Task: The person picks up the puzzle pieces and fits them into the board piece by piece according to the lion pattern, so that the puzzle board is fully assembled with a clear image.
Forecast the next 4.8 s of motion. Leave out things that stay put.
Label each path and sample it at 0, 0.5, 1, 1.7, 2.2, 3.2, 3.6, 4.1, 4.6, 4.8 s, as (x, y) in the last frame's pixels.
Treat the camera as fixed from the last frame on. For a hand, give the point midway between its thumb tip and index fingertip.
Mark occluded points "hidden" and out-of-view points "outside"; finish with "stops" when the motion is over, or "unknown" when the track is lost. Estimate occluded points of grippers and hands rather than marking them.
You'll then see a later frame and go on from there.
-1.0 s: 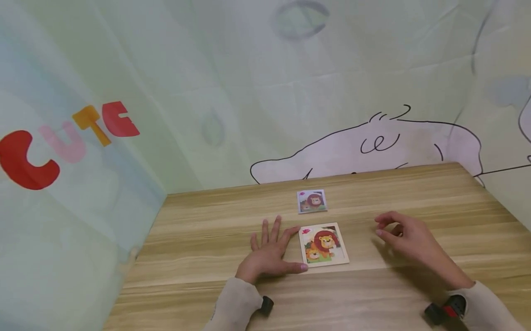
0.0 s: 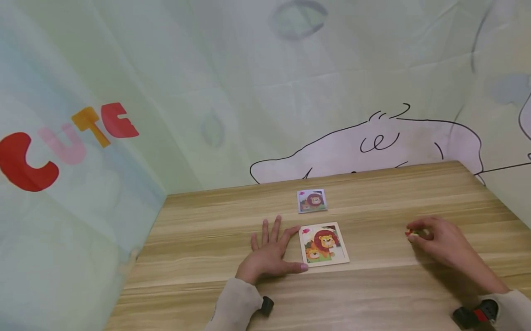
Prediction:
small lion puzzle piece: (413, 234) (413, 235) (406, 233) (381, 228) (365, 225) (344, 241) (339, 247) stops
right hand: (395, 231) (397, 230) (392, 226) (366, 222) (352, 219) (329, 233) (324, 240) (322, 244) stops

